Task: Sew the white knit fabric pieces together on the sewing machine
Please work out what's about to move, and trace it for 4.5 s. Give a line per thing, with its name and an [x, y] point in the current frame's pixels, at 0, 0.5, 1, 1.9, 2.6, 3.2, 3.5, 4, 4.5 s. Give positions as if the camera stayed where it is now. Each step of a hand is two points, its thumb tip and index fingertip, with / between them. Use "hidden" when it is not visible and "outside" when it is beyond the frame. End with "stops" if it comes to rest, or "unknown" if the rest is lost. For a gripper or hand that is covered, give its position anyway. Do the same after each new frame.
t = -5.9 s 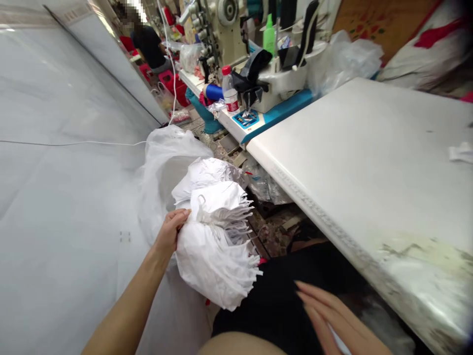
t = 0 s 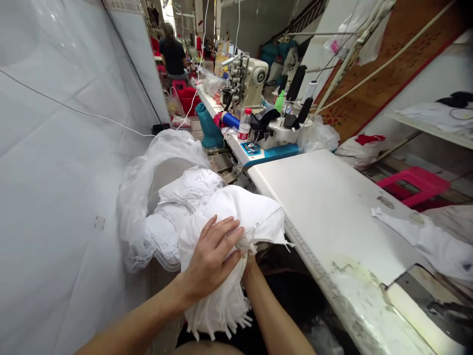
bundle of white knit fabric pieces: [229, 247] [258, 232] [433, 179] [327, 194] [328, 189] [330, 194] [333, 193] [329, 196] [333, 195]
white fabric tie strip: [245, 250] [273, 228] [390, 164] [322, 190] [313, 199] [313, 208] [304, 225] [348, 253] [388, 294]
left hand: [240, 247]/[246, 229] [261, 250]/[266, 213] [429, 170]/[404, 117] [328, 196]/[334, 193] [310, 195]/[323, 196] [310, 201]/[317, 206] [323, 205]/[320, 222] [341, 281]/[317, 289] [352, 302]/[366, 308]

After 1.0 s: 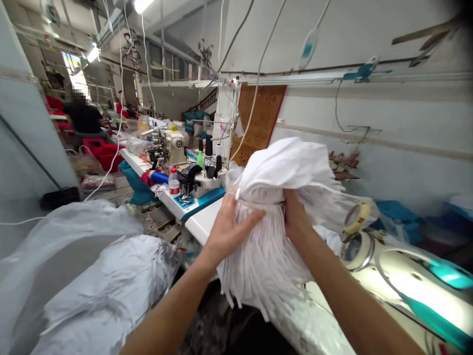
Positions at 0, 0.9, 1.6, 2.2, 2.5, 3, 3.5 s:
bundle of white knit fabric pieces: [273, 212] [248, 228] [247, 224] [250, 228] stops
white fabric tie strip: [260, 204] [245, 225] [242, 235] [244, 244] [240, 266] [264, 281] [293, 302]
left hand: [262, 215]/[247, 185] [249, 230]/[252, 225] [238, 233]/[247, 230] [239, 239]/[245, 241] [246, 241]/[249, 256] [261, 316]/[255, 337] [276, 330]/[287, 327]
right hand: [283, 183]/[267, 184] [227, 200]/[237, 202] [248, 243]/[255, 211] [264, 250]/[257, 219] stops

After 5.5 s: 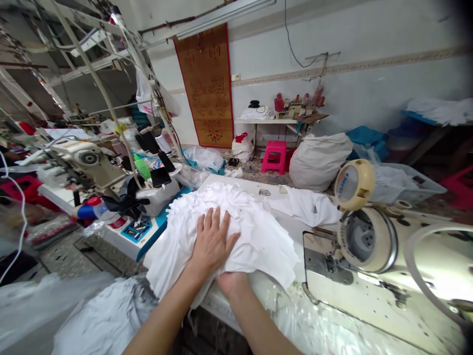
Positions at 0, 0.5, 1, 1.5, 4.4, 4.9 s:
bundle of white knit fabric pieces: [220, 237] [214, 226] [219, 223] [216, 224] [215, 227] [212, 229]
left hand: [236, 232]/[230, 212] [224, 215]/[220, 198] [233, 204]/[243, 197] [260, 266]/[273, 252] [174, 197]/[172, 201] [174, 198]/[174, 201]

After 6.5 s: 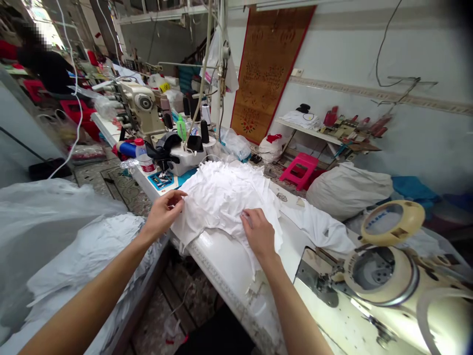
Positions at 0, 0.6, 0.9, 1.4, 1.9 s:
left hand: [185, 201]/[187, 196] [162, 206]/[159, 197] [170, 221]/[173, 211] [197, 243]/[205, 232] [219, 236]/[228, 229]
right hand: [244, 215]/[243, 212] [249, 232]/[251, 235] [244, 223]/[245, 224] [259, 226]/[259, 230] [235, 277]/[229, 287]

